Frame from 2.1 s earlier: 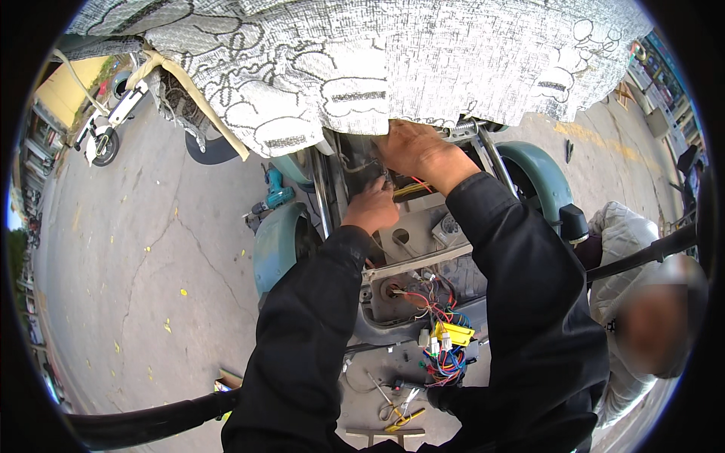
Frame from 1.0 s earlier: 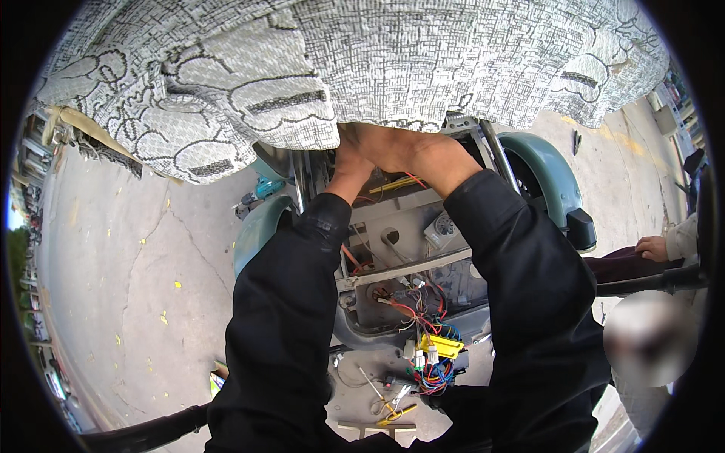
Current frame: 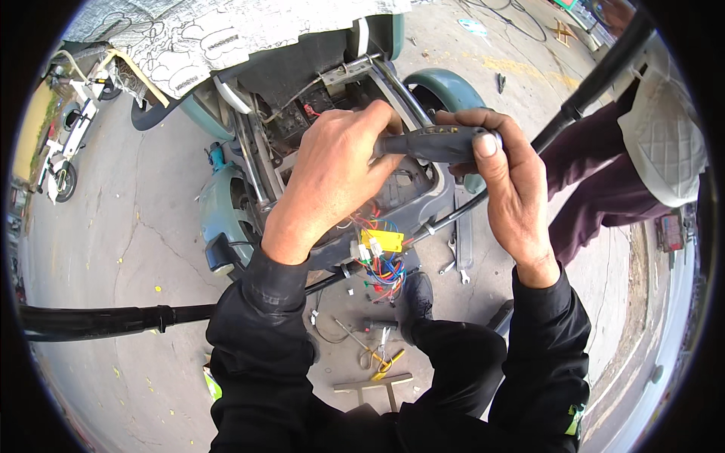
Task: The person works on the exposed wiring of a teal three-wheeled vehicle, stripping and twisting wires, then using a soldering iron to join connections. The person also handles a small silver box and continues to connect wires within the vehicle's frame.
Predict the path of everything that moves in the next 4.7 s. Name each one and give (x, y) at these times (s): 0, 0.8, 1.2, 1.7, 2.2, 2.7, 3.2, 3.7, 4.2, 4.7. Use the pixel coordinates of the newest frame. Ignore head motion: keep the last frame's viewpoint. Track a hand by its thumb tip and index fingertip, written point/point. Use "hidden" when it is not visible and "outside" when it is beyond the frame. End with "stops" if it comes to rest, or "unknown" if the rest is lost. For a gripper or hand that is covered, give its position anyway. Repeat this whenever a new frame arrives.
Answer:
black-handled screwdriver: (428, 144) (449, 335) (464, 328) hidden hidden hidden hidden hidden hidden hidden
blue wire connector: hidden hidden hidden hidden hidden hidden hidden (381, 306) (376, 312) (365, 308)
left hand: (392, 160)/(389, 133) (331, 395)/(329, 390) (367, 360)/(367, 350) (371, 395)/(377, 384) (348, 317)/(344, 299) (338, 322)/(327, 320) (371, 282)/(376, 267) (375, 298)/(381, 291) (378, 301)/(383, 298) (377, 299)/(378, 287)
right hand: (467, 143)/(451, 123) (439, 341)/(436, 344) (450, 328)/(455, 333) (507, 288)/(506, 279) (483, 255)/(486, 228) (419, 287)/(421, 280) (410, 286)/(414, 280) (390, 291)/(390, 282) (402, 293)/(395, 286) (405, 294)/(394, 286)

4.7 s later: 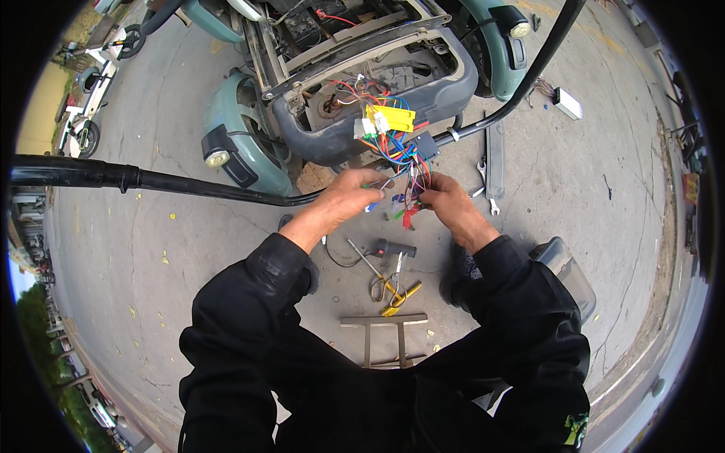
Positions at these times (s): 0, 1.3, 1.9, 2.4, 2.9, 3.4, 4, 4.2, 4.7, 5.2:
blue wire connector: (372, 207) (367, 210) (399, 190) (403, 166) (393, 156) (395, 162) (387, 172) (387, 173) (395, 180) (393, 177)
blue wire connector: (398, 199) hidden hidden (425, 167) (416, 153) (415, 165) (405, 175) (401, 176) (409, 182) hidden
left hand: (385, 195)/(389, 185) (375, 198)/(362, 186) (390, 181)/(399, 177) (404, 173)/(411, 160) (393, 160)/(398, 147) (394, 168)/(396, 157) (386, 178)/(389, 165) (384, 179)/(387, 164) (391, 187)/(393, 172) (390, 187)/(395, 166)
right hand: (420, 196)/(408, 187) (430, 194)/(425, 186) (448, 183)/(448, 173) (433, 169)/(418, 158) (421, 164)/(422, 160) (420, 174)/(421, 159) (409, 184)/(410, 169) (407, 187)/(407, 173) stops

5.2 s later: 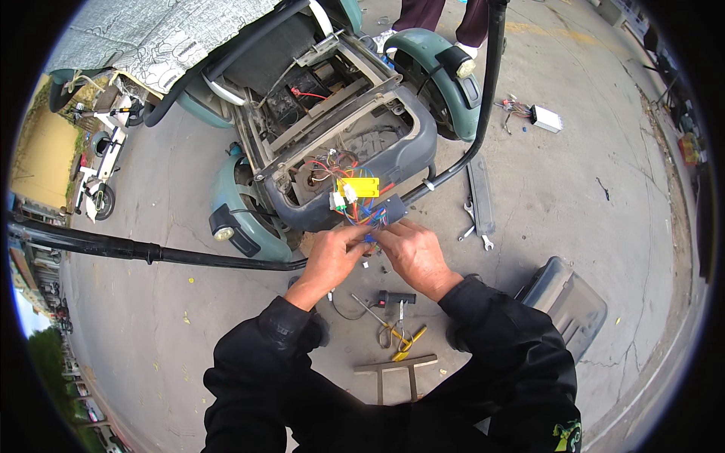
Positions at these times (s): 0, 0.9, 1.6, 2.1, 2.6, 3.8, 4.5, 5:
blue wire connector: hidden hidden (384, 237) (381, 236) (381, 239) (374, 242) (368, 246) (368, 243)
left hand: (367, 246)/(369, 228) (369, 245)/(372, 234) (370, 241)/(375, 232) (371, 242)/(375, 234) (371, 244)/(375, 234) (350, 238)/(361, 243) (355, 232)/(365, 241) (357, 231)/(368, 237)

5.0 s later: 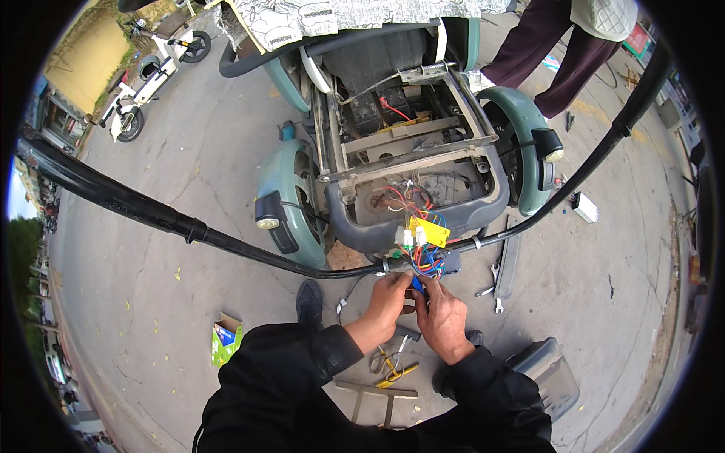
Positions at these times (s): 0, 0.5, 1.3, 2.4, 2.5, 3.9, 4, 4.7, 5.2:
left hand: (410, 270)/(416, 279) (408, 273)/(414, 278) (407, 272)/(413, 279) (406, 274)/(412, 281) (407, 274)/(413, 281) (405, 267)/(409, 273) (401, 263)/(405, 268) (400, 267)/(407, 271) (404, 267)/(412, 272)
right hand: (419, 294)/(422, 278) (417, 294)/(421, 280) (414, 295)/(419, 281) (413, 295)/(418, 282) (414, 294)/(419, 282) (411, 293)/(416, 289) (413, 296)/(417, 293) (423, 299)/(429, 292) (419, 296)/(423, 288)

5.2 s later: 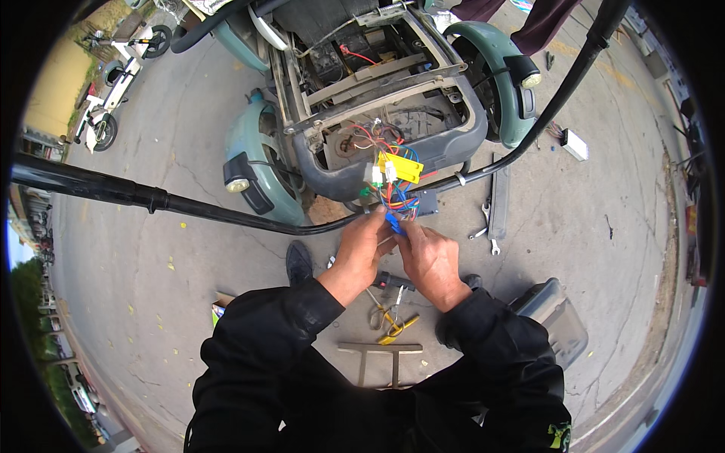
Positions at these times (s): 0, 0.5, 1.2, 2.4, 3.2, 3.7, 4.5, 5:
left hand: (381, 208)/(391, 213) (386, 215)/(395, 216) (385, 215)/(395, 216) (385, 219)/(393, 225) (384, 221)/(392, 225) (387, 225)/(395, 227) (384, 222)/(393, 231) (381, 223)/(390, 229)

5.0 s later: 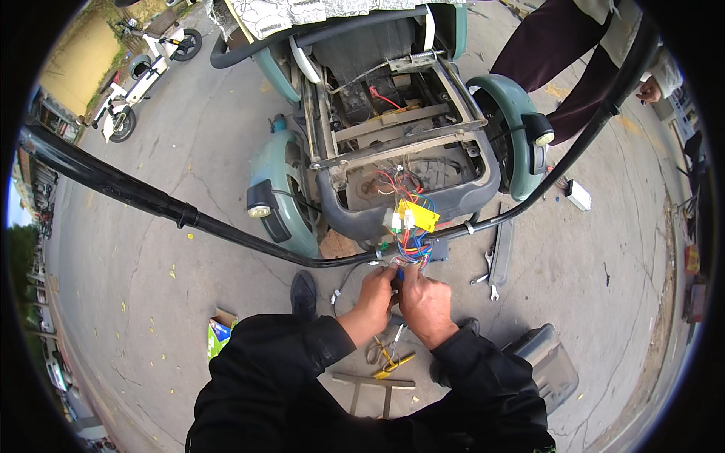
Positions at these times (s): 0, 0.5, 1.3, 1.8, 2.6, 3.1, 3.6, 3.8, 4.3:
silver controller box with coloured wires: (437, 249) (437, 249) (437, 249) (436, 249) (426, 299) (430, 293) (412, 293) (406, 297) (405, 300)
blue wire connector: (401, 279) (463, 277) (450, 280) hidden hidden hidden hidden hidden hidden
left hand: (393, 265)/(401, 271) (389, 265)/(395, 267) (387, 258)/(379, 245) (406, 257)/(403, 248) (403, 287)/(390, 262) (375, 263)/(405, 273) (366, 279)/(388, 272) (360, 283)/(380, 275) (371, 288)/(381, 271)
right hand: (403, 285)/(410, 280) (448, 276)/(455, 266) (438, 277)/(443, 267) (444, 269)/(451, 234) (432, 268)/(447, 268) (391, 315)/(398, 284) (440, 292)/(453, 277) (432, 309)/(432, 290) (432, 318)/(431, 294)

